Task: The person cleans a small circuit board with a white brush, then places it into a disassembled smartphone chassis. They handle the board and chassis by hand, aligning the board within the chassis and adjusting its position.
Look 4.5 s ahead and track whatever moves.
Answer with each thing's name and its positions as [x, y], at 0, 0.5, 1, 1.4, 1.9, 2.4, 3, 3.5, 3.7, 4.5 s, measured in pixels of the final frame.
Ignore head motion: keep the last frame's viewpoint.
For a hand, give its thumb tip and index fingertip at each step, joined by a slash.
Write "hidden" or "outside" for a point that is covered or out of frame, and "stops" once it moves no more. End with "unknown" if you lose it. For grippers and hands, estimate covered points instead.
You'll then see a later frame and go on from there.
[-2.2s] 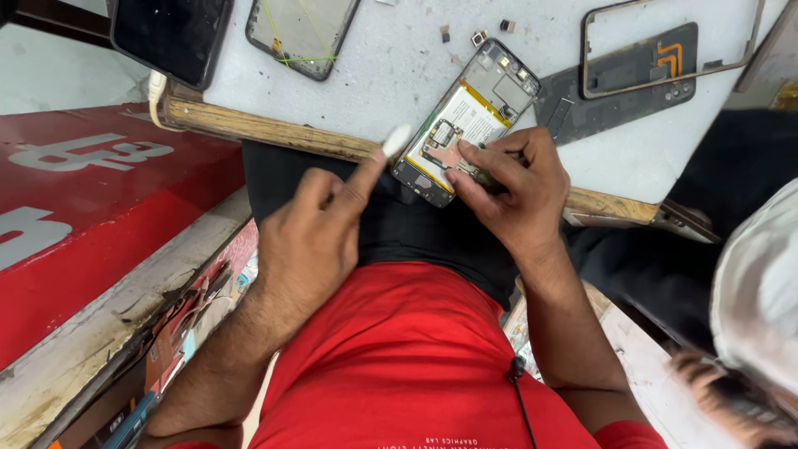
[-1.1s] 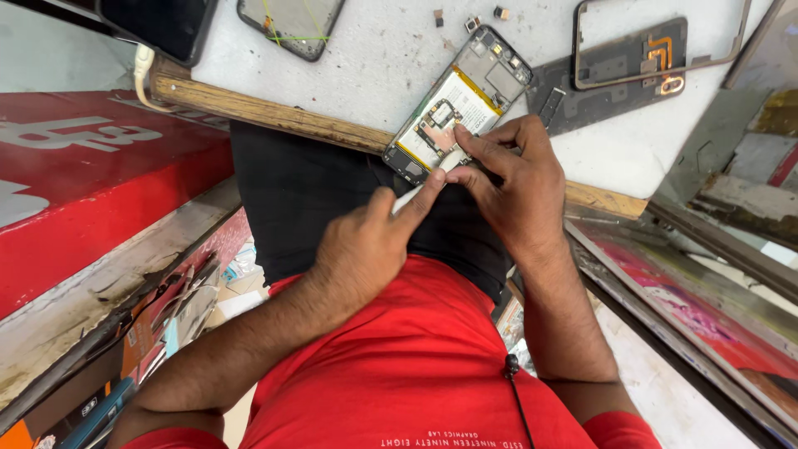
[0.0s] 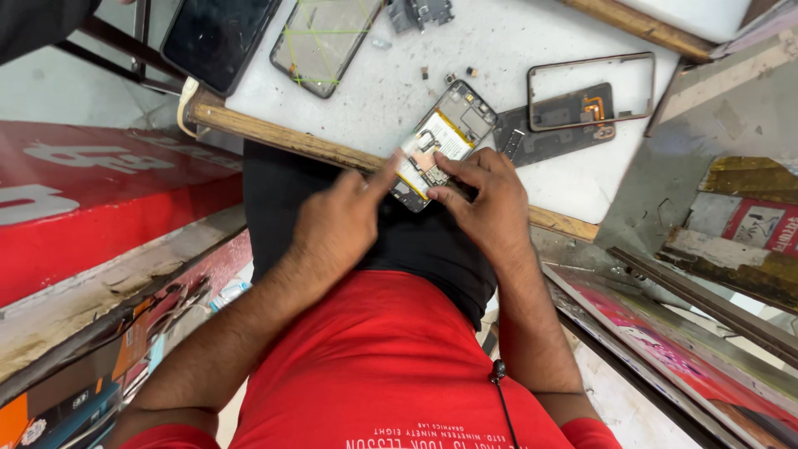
white cleaning brush: [388, 170] [356, 86] [358, 94] stops
small circuit board: [428, 162] [435, 164] [477, 166] [534, 312] [532, 297] [523, 221] [533, 258] [510, 209] [503, 203] [508, 198]
left hand: [370, 203]/[399, 157] [362, 113]/[368, 80] [445, 124]/[460, 92] [472, 304]/[523, 253] [480, 305]/[519, 268] [501, 258]/[518, 163] [282, 27]/outside [341, 51]/outside [429, 87]/[438, 64] [283, 90]/[277, 73]
right hand: [428, 196]/[440, 157] [445, 188]/[452, 158] [486, 189]/[500, 168] [588, 315]/[601, 311] [571, 315]/[574, 280] [546, 271]/[557, 202] [545, 262]/[562, 227] [519, 220]/[535, 195] [507, 218]/[525, 196] [508, 208]/[525, 187]

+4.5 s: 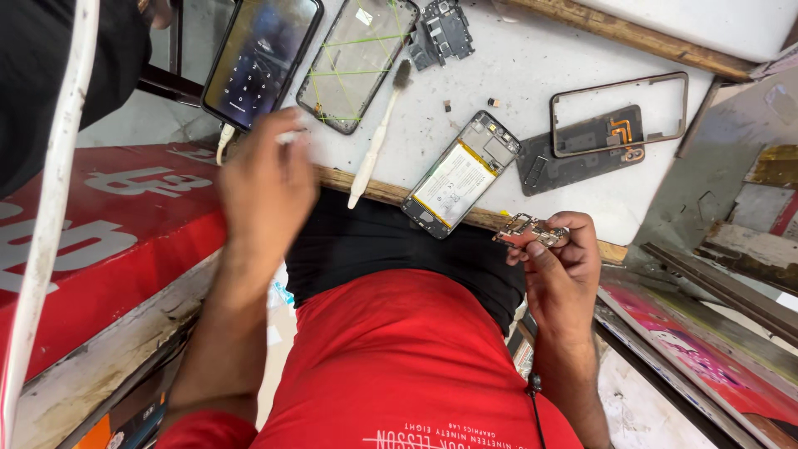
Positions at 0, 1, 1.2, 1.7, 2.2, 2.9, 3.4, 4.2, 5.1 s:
small circuit board: [532, 233] [521, 237] [515, 231] [520, 231] [520, 228] [529, 243] [537, 250] [535, 257] [531, 261]
tiny camera module: hidden hidden hidden [471, 216] [487, 230] hidden hidden hidden hidden
left hand: [309, 138]/[303, 123] [230, 74]/[227, 73] [335, 151]/[336, 149] [471, 225]/[473, 204] [487, 237]/[491, 217] [503, 254]/[519, 226] [504, 256]/[515, 220] [504, 254]/[513, 233] [501, 262]/[513, 245]
right hand: [533, 244]/[551, 222] [525, 245]/[537, 226] [519, 241]/[534, 226] [518, 238]/[535, 213] [517, 236]/[532, 210] [513, 247]/[526, 231] [518, 257]/[538, 245] [513, 260]/[529, 251] [510, 264]/[525, 256]

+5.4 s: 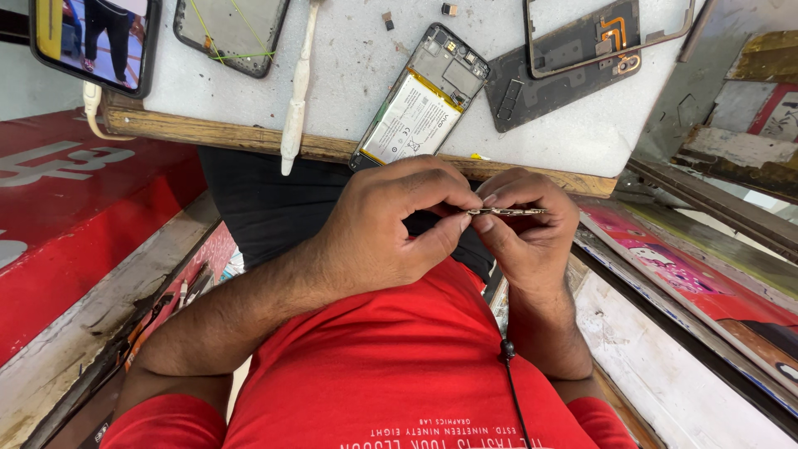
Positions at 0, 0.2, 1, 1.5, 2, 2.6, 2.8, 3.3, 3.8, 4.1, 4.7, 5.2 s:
small circuit board: [501, 211] [500, 211] [496, 210] [495, 211] [496, 210] [495, 217] [493, 217] [490, 211] [478, 193] [472, 184] [497, 138] [499, 140]
left hand: [465, 223]/[472, 204] [464, 220]/[470, 202] [465, 220]/[472, 194] [462, 217]/[470, 196] [461, 219]/[471, 195] [458, 221]/[468, 199] [460, 224]/[468, 204] [461, 221]/[471, 196] [449, 193]/[459, 165] [444, 182]/[454, 157] unknown
right hand: [479, 216]/[495, 205] [477, 216]/[493, 205] [473, 215]/[490, 206] [474, 215]/[489, 206] [472, 216]/[488, 208] [472, 220]/[488, 208] [471, 218]/[487, 208] [474, 215]/[487, 207] [467, 200]/[472, 180] [458, 186]/[460, 175] [486, 141]/[501, 111] [494, 134]/[503, 101]

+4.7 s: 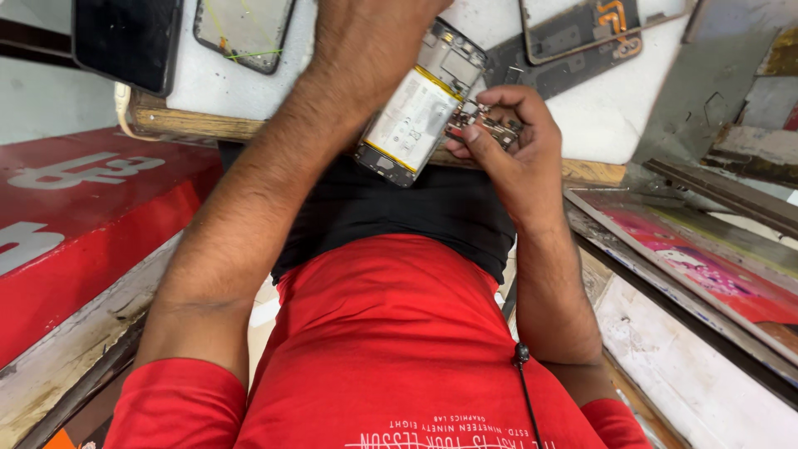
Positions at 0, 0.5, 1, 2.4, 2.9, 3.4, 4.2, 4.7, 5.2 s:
small circuit board: [481, 125] [484, 128] [488, 137] [476, 136] [476, 135] [476, 138] [471, 137] [471, 129] [467, 130]
tiny camera module: hidden hidden [479, 123] [462, 125] [459, 117] hidden hidden hidden hidden
right hand: [470, 128]/[483, 99] [478, 121]/[485, 89] [474, 129]/[474, 108] [477, 127]/[468, 114] [469, 131]/[470, 116] [471, 133]/[475, 122] [466, 132]/[472, 104] [468, 128]/[477, 96] [465, 130]/[477, 111]

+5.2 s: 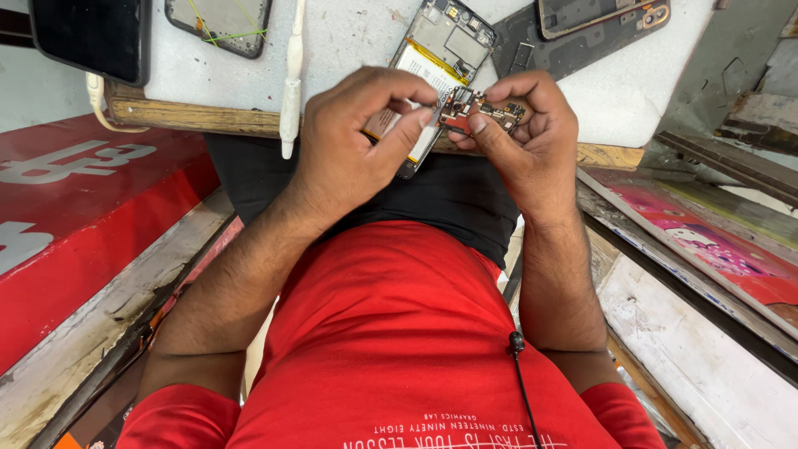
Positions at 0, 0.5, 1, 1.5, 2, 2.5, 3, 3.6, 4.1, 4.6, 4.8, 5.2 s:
small circuit board: [480, 114] [471, 124] [472, 118] [474, 116] [479, 122] [478, 116] [478, 118] [481, 121] [497, 124] [495, 128] [493, 128] [492, 115]
left hand: [429, 115]/[428, 97] [450, 122]/[450, 106] [462, 111]/[461, 92] [464, 110]/[465, 89] [469, 113]/[464, 93] [464, 105]/[459, 87] [464, 108]/[461, 91] [472, 109]/[471, 85] [471, 124]/[474, 105] [471, 132]/[474, 111] [471, 131]/[473, 109] [472, 117]/[470, 94]
right hand: [477, 114]/[492, 91] [458, 123]/[473, 99] [455, 124]/[471, 65] [459, 125]/[482, 58] [464, 127]/[500, 65] [467, 117]/[512, 67] [469, 119]/[513, 70] [473, 125]/[523, 76] [477, 130]/[494, 111] [474, 133]/[491, 115] [473, 131]/[488, 112] [479, 124]/[482, 108]

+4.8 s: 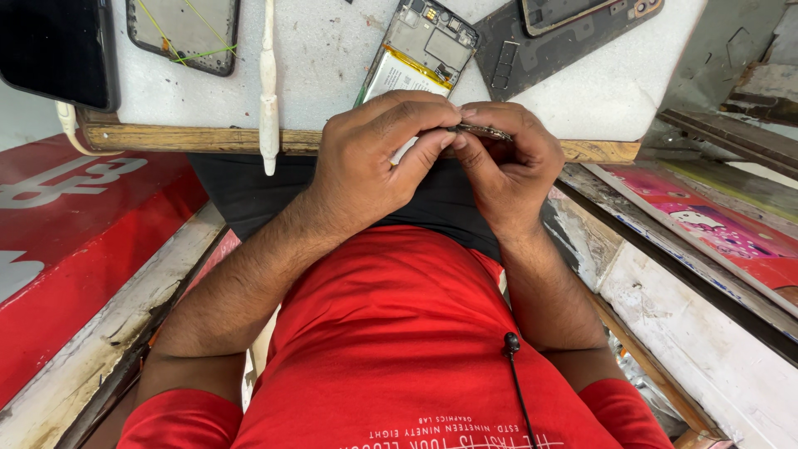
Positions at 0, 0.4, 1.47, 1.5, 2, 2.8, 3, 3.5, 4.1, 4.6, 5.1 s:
left hand: [452, 137]/[452, 114] [452, 122]/[448, 99] [457, 124]/[459, 99] [455, 125]/[458, 101] [460, 133]/[458, 111] [458, 138]/[453, 118] [450, 135]/[444, 113] [449, 142]/[447, 120] [452, 148]/[447, 126] [458, 145]/[453, 122] [453, 135]/[451, 112]
right hand: [456, 133]/[470, 113] [462, 126]/[464, 110] [475, 124]/[483, 115] [475, 124]/[483, 115] [472, 129]/[483, 117] [469, 133]/[481, 119] [464, 133]/[474, 116] [459, 142]/[473, 121] [452, 143]/[471, 129] [462, 135]/[476, 129] [467, 132]/[474, 124]

